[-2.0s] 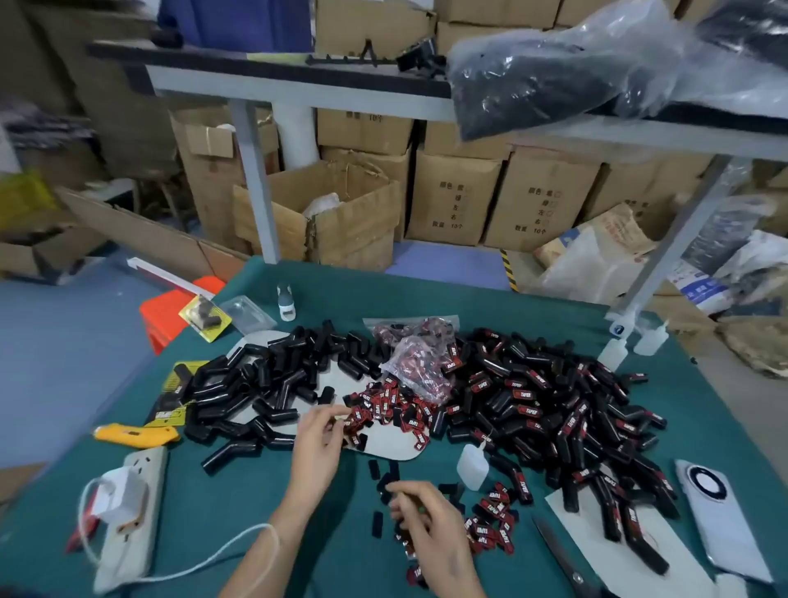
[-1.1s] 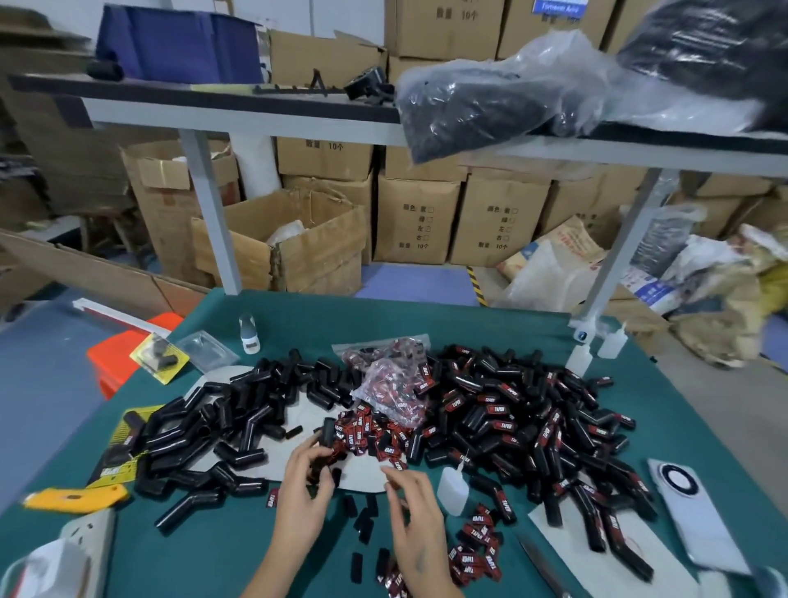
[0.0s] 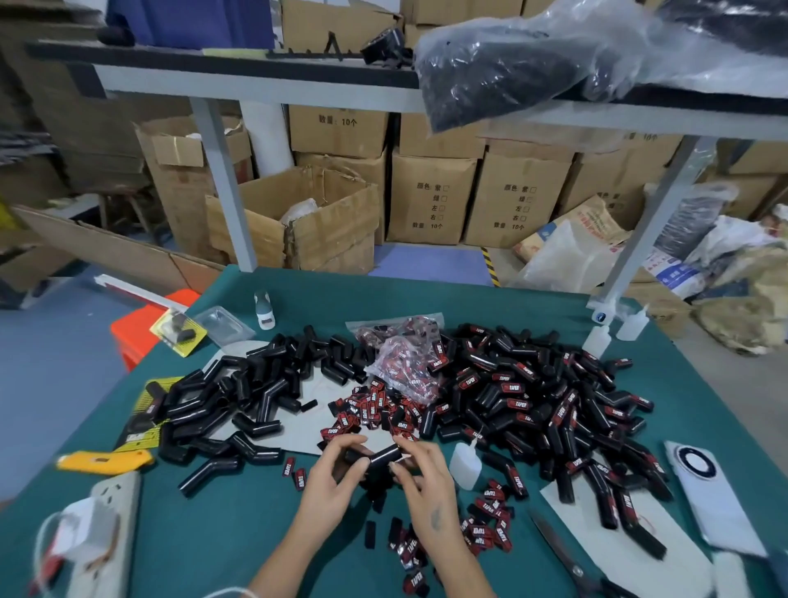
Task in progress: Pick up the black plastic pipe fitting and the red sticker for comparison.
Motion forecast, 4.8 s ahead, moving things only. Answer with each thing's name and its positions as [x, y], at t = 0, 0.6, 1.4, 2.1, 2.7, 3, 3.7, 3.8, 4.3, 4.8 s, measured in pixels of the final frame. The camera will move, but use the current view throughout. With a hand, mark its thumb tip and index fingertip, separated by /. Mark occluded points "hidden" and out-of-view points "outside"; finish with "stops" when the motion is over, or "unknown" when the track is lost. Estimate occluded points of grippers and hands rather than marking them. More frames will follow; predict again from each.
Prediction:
black angled plastic pipe fitting: [371, 460] [373, 464] [375, 459] [361, 451] [374, 474] [376, 476] [370, 475] [370, 475] [375, 480] [375, 481]
left hand: [365, 460]/[367, 440] [365, 462]/[368, 445] [369, 468]/[364, 441] [352, 469]/[357, 454] [373, 486]/[376, 470] [376, 491]/[383, 462] [386, 481]/[390, 475] [386, 482]/[387, 477] [387, 489]/[391, 470] [390, 481]/[393, 469]
right hand: [393, 463]/[391, 436] [395, 465]/[391, 443] [398, 468]/[397, 454] [404, 444]/[393, 428] [409, 488]/[405, 482] [405, 491]/[407, 476] [395, 478]/[390, 474] [395, 479]/[391, 471] [401, 480]/[401, 480] [403, 479]/[400, 475]

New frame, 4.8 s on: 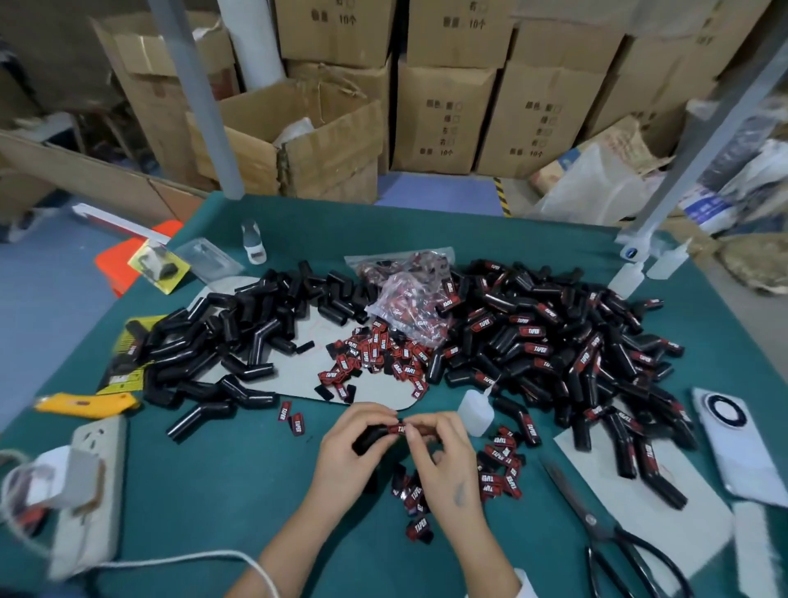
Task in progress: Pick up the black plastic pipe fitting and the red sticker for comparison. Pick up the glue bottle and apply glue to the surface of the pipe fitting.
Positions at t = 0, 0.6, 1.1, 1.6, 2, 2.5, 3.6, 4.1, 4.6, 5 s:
black angled plastic pipe fitting: [377, 433] [377, 434] [376, 433] [378, 433] [380, 432] [381, 431] [387, 423] [384, 397] [383, 404] [387, 409]
small red sticker: [396, 429] [402, 432] [403, 432] [401, 432] [403, 431] [406, 431] hidden [392, 451] stops
white glue bottle with needle nozzle: [477, 412] [477, 412] [477, 412] [477, 412] [477, 412] [477, 412] [482, 406] [491, 407] [488, 413] [493, 417]
left hand: [394, 431]/[397, 420] [392, 439]/[397, 424] [393, 439]/[396, 426] [392, 438]/[395, 425] [394, 439]/[398, 422] [397, 439]/[401, 421] [394, 429]/[400, 426] [382, 402]/[383, 389] [374, 405]/[387, 393] [386, 421]/[392, 381]
right hand: [408, 429]/[405, 425] [406, 441]/[400, 426] [407, 441]/[402, 426] [405, 442]/[402, 426] [408, 439]/[404, 425] [411, 438]/[405, 422] [479, 418]/[489, 399] [492, 403]/[492, 396] [515, 405]/[489, 396] [486, 431]/[493, 399]

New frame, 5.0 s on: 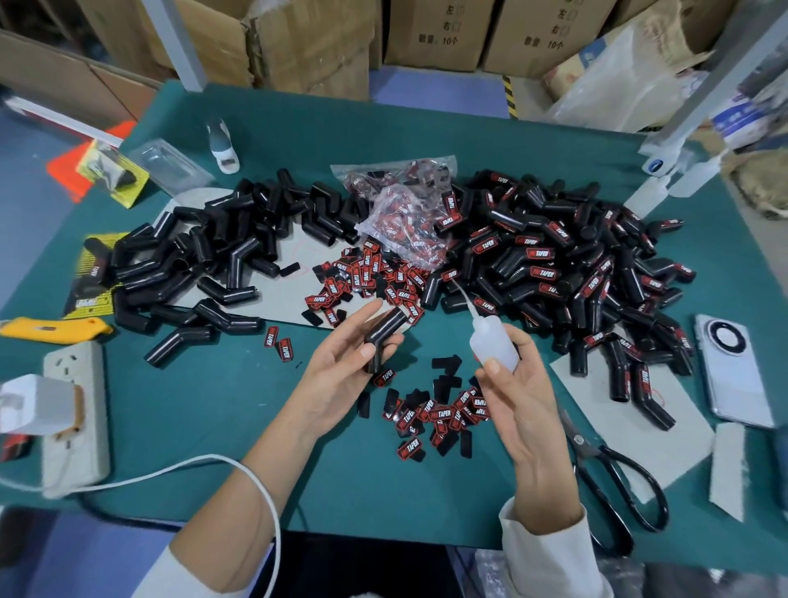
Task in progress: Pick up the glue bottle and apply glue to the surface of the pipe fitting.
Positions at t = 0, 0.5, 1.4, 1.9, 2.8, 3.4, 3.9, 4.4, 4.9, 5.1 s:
black angled plastic pipe fitting: [379, 335] [387, 343] [393, 351] stops
white glue bottle with needle nozzle: [492, 344] [510, 360] [504, 367] stops
left hand: [378, 348]/[385, 307] [383, 350]/[394, 323] [390, 357]/[404, 333] [389, 359]/[405, 334] stops
right hand: [484, 358]/[493, 326] [509, 354]/[506, 346] [502, 356]/[505, 350] [500, 356]/[503, 350] [506, 355]/[507, 348] [505, 357]/[506, 349] [503, 360]/[505, 350] stops

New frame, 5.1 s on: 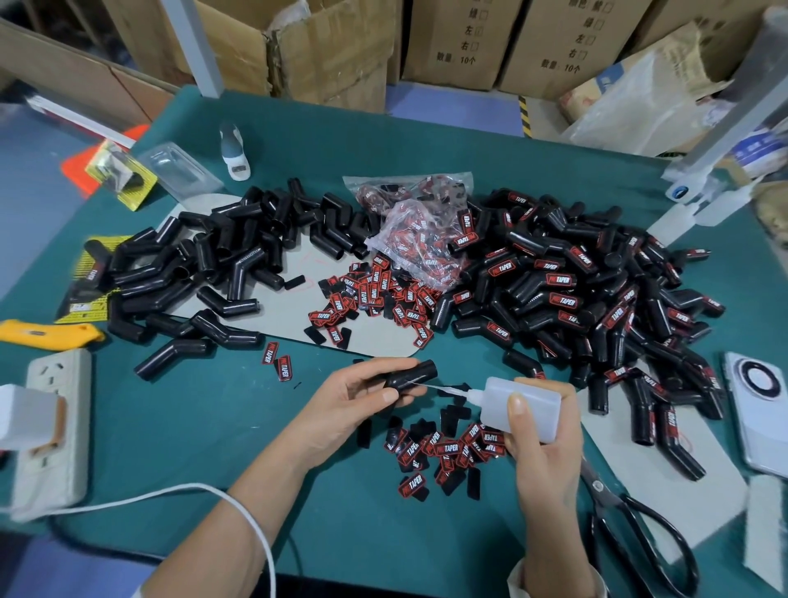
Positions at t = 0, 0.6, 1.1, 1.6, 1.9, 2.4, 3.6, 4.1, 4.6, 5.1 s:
right hand: [517, 399]/[520, 385] [516, 398]/[519, 383] [521, 396]/[524, 383] [524, 398]/[527, 385] [525, 397]/[529, 384] [530, 396]/[532, 385] [537, 396]/[539, 384] [536, 396]/[538, 383] [528, 398]/[532, 385] [519, 400]/[522, 388]

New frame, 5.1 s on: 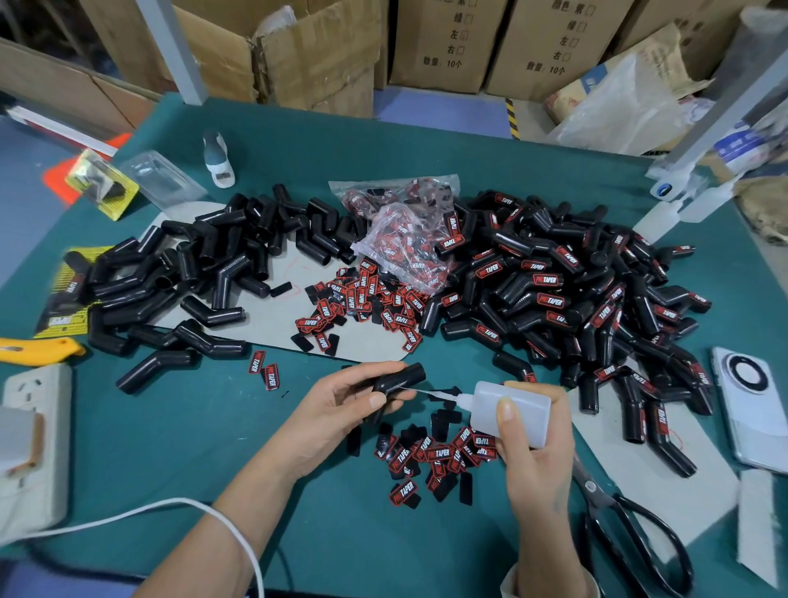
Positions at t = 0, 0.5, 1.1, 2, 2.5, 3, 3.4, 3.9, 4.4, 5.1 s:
right hand: [507, 403]/[511, 391] [506, 403]/[510, 389] [506, 403]/[510, 389] [507, 401]/[512, 388] [511, 401]/[515, 388] [512, 402]/[517, 389] [512, 402]/[516, 388] [512, 400]/[516, 388] [518, 400]/[521, 389] [527, 398]/[526, 388]

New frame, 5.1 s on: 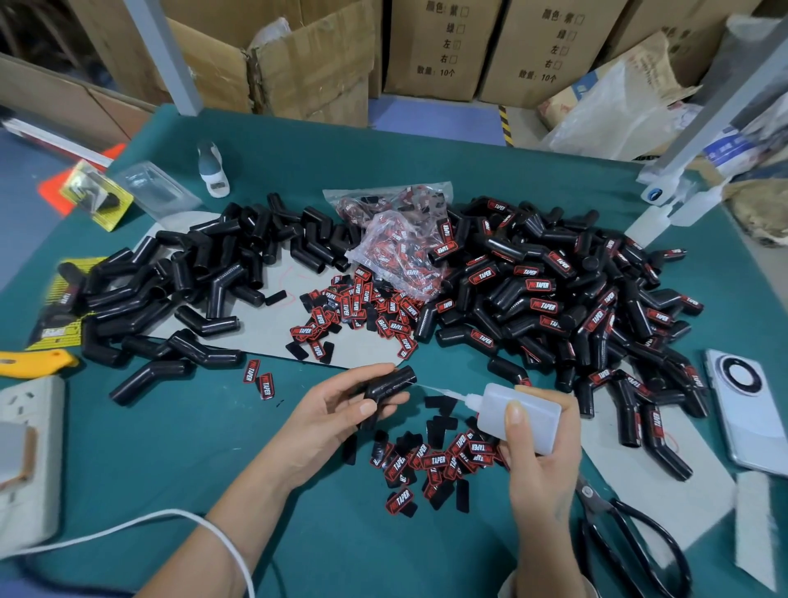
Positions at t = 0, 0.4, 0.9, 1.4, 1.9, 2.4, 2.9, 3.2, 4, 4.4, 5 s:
black angled plastic pipe fitting: [383, 388] [378, 384] [379, 386] [374, 386] [397, 374] stops
white glue bottle with needle nozzle: [517, 417] [522, 411] [521, 410] [526, 412] [517, 421] [508, 430] stops
left hand: [375, 403]/[392, 367] [375, 395]/[383, 346] [389, 395]/[373, 333] [392, 405]/[367, 380] [378, 393]/[390, 386] stops
right hand: [520, 404]/[520, 393] [528, 395]/[516, 392] [529, 395]/[515, 391] [531, 392]/[520, 393] [516, 407]/[516, 396] [501, 422]/[513, 406] stops

